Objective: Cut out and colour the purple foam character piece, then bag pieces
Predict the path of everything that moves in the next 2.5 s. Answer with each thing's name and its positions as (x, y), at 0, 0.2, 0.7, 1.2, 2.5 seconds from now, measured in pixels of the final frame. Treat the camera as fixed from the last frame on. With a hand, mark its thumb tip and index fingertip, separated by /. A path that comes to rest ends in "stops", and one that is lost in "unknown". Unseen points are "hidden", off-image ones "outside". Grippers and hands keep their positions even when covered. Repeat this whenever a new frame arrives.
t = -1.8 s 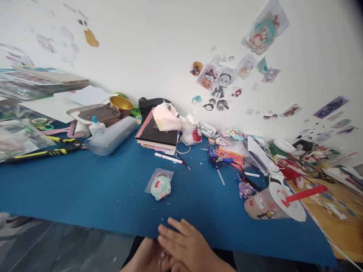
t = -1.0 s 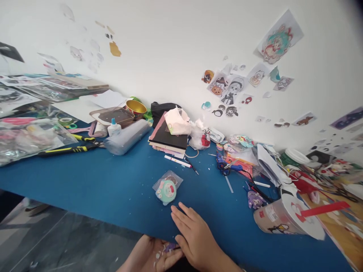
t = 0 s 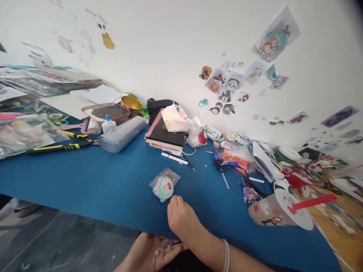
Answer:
left hand: (172, 223)/(186, 229) (173, 229)/(186, 230) (172, 228)/(180, 230) (173, 222)/(184, 229) (166, 218)/(182, 225)
right hand: (174, 207)/(171, 210) (175, 201)/(171, 202) (177, 200)/(174, 206) (179, 198)/(175, 204) (184, 159)/(182, 157)

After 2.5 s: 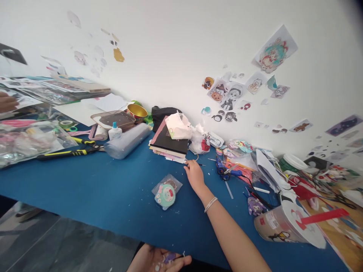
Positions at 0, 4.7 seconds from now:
white marker pen: (177, 160) (213, 165)
bunch of purple and white scraps: (168, 259) (177, 268)
left hand: (169, 230)/(185, 237) (179, 245)/(190, 259)
right hand: (187, 166)/(185, 165) (189, 187)/(182, 183)

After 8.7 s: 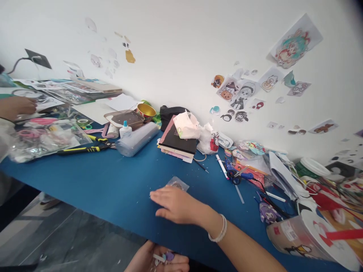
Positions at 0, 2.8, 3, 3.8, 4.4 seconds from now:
white plastic bag with red print: (208, 141) (214, 143) (214, 143) (217, 141) (210, 145)
left hand: (173, 245)/(185, 261) (234, 127)/(230, 125) (233, 130)/(231, 126) (213, 131)/(212, 127) (220, 134)/(219, 130)
right hand: (154, 214)/(150, 198) (236, 116)/(232, 119) (237, 117)/(233, 120) (240, 119)/(238, 123) (217, 134)/(221, 131)

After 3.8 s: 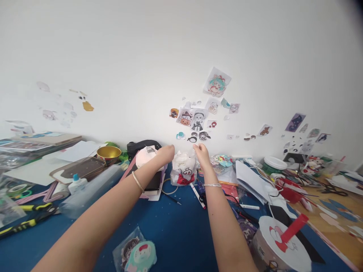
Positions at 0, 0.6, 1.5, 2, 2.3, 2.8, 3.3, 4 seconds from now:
white plastic bag with red print: (184, 168) (181, 173) (179, 166) (185, 159) (185, 159) (189, 161) stops
thin pale ring: (170, 187) (170, 187) (172, 186) (173, 185) (172, 188) (184, 184) (194, 181) hidden
dark slim craft knife: (172, 198) (172, 198) (177, 196) (180, 196) (179, 195) (177, 195) (191, 185) hidden
left hand: (178, 159)/(177, 155) (185, 160)/(184, 156) (182, 186)/(180, 182) (178, 198)/(175, 194) (178, 198)/(176, 194) (174, 196)/(175, 195) (179, 194)/(177, 184) (181, 192)/(180, 182)
right hand: (194, 144)/(195, 148) (183, 161)/(186, 157) (176, 163)/(179, 155) (185, 154)/(187, 151) (188, 157)/(187, 151) (180, 194)/(179, 194) (195, 185)/(198, 182) unknown

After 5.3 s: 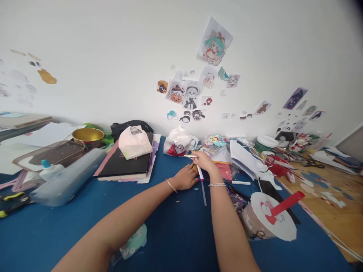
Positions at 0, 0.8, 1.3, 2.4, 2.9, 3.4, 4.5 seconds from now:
dark slim craft knife: (190, 156) (189, 159) (188, 160) (186, 169) hidden hidden hidden
left hand: (198, 182)/(201, 176) (179, 193)/(180, 180) (170, 201)/(162, 184) (175, 234)/(184, 216) unknown
right hand: (190, 159)/(191, 156) (189, 162)/(190, 159) (189, 163)/(190, 160) (188, 171)/(186, 164) (195, 218)/(189, 202) outside outside

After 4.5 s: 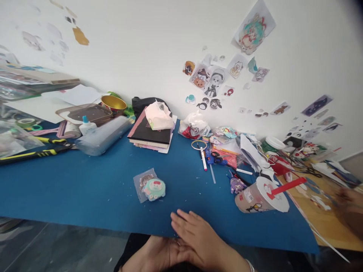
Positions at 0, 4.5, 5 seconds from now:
left hand: (181, 226)/(192, 229) (178, 169)/(169, 191) (192, 109)/(192, 117)
right hand: (180, 257)/(171, 222) (171, 178)/(172, 179) (192, 119)/(195, 116)

